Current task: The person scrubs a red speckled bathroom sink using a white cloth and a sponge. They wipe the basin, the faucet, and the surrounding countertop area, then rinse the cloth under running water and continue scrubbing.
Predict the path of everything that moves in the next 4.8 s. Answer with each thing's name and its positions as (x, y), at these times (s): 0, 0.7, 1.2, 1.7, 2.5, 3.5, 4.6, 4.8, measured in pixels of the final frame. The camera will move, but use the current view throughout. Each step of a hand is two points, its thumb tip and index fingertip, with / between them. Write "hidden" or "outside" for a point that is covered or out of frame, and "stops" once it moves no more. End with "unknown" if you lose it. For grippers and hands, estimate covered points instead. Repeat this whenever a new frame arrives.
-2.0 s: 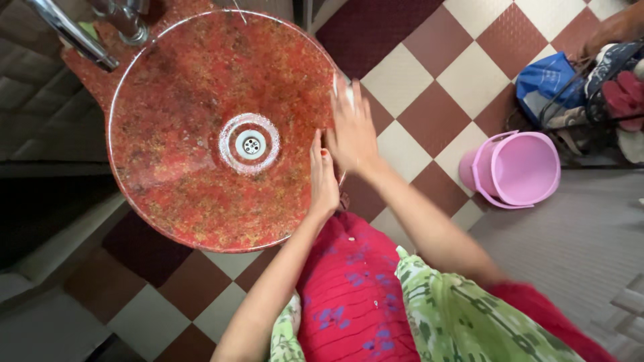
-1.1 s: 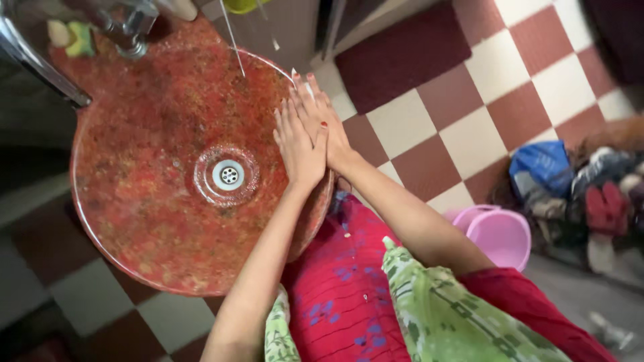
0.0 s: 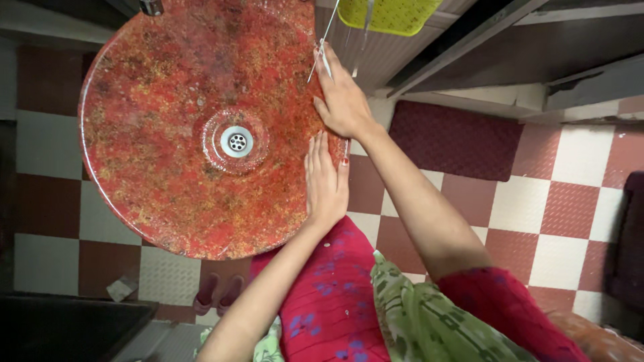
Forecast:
small white cloth: (325, 58) (343, 73) (394, 18) outside (506, 22) (521, 14) (456, 119) (364, 133)
thin metal tongue cleaner: (325, 38) (325, 38) (325, 38) outside (429, 32) (424, 5) (403, 25) (403, 25)
curved metal tongue cleaner: (364, 32) (364, 32) (364, 32) outside (475, 4) (483, 7) (451, 18) (451, 18)
left hand: (344, 162)/(323, 135) (334, 147)/(319, 127) (320, 7)/outside outside (435, 45)/(433, 34) (435, 13)/(429, 10) (379, 78)/(371, 57) (313, 109)/(308, 91)
right hand: (317, 102)/(321, 49) (333, 112)/(339, 65) (379, 4)/outside outside (479, 11)/(478, 12) outside/(494, 5) (477, 94)/(477, 87) (356, 141)/(360, 121)

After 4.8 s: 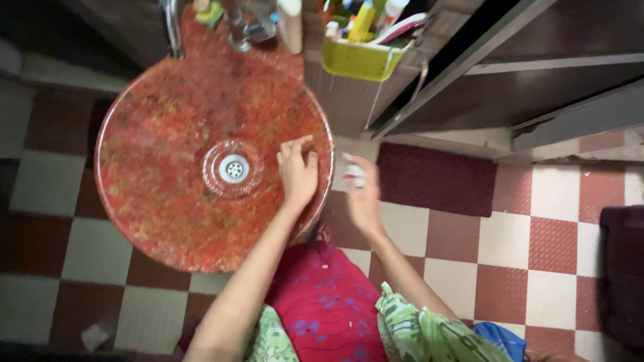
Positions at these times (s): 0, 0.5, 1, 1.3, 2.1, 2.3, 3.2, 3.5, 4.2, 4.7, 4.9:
small white cloth: (355, 174) (305, 195) (287, 184) (195, 254) (233, 204) (257, 182) (319, 185) (331, 152) (316, 95) (331, 118) (313, 91)
left hand: (312, 155)/(308, 140) (275, 198)/(275, 187) (234, 219)/(237, 207) (174, 229)/(174, 219) (158, 219)/(156, 213) (158, 219)/(160, 211) (292, 244)/(279, 209) (313, 233)/(299, 197) (320, 223)/(307, 187) stops
right hand: (349, 181)/(352, 164) (302, 222)/(294, 205) (267, 193)/(273, 170) (166, 282)/(167, 252) (211, 216)/(217, 198) (239, 193)/(255, 173) (300, 208)/(313, 180) (315, 167)/(313, 157) (316, 98)/(321, 94) (324, 122)/(339, 116) (308, 101)/(323, 89)

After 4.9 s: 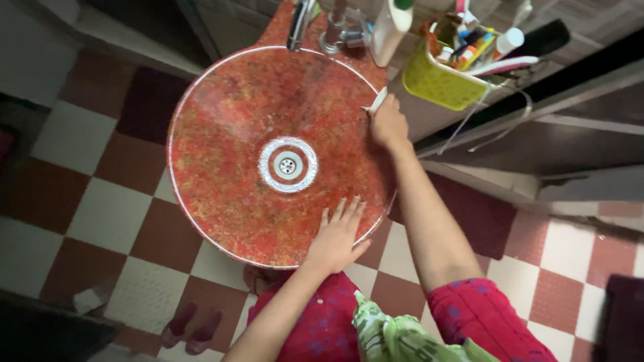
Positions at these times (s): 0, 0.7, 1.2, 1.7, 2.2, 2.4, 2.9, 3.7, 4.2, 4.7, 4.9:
small white cloth: (377, 101) (388, 174) (383, 128) (388, 167) (391, 130) (394, 187) (392, 133) (344, 220) (318, 220) (392, 217) (376, 255)
left hand: (369, 243)/(359, 202) (365, 246)/(353, 203) (366, 245)/(357, 203) (372, 244)/(361, 205) (355, 233)/(345, 206) (356, 234)/(346, 208) (355, 232)/(346, 204) (310, 233)/(307, 206) (288, 228)/(287, 204) (311, 270)/(316, 236) (306, 263)/(308, 230)
right hand: (369, 109)/(388, 101) (376, 176)/(384, 174) (364, 136)/(372, 123) (373, 169)/(392, 155) (376, 129)/(393, 118) (389, 176)/(404, 171) (383, 128)/(407, 116) (345, 217)/(375, 211) (318, 220)/(354, 225) (391, 218)/(407, 211) (375, 250)/(406, 251)

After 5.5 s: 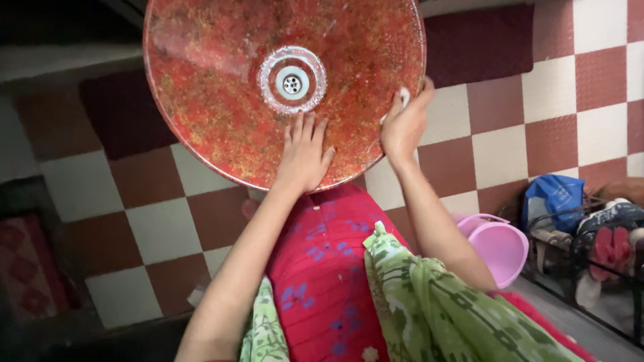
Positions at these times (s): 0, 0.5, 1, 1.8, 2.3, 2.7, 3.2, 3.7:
small white cloth: (402, 98) (373, 121) (343, 131) (370, 90) (353, 115) (340, 132) (350, 120) (351, 132)
left hand: (332, 148)/(321, 119) (334, 143)/(330, 114) (321, 141)/(327, 112) (309, 140)/(318, 115) (304, 140)/(314, 113) (305, 136)/(317, 109) (304, 135)/(315, 108) (290, 125)/(302, 103)
right hand: (399, 92)/(429, 74) (374, 117)/(402, 111) (346, 127)/(375, 126) (369, 85)/(410, 83) (353, 112)/(392, 114) (342, 128)/(376, 125) (353, 114)/(385, 114) (346, 131)/(381, 136)

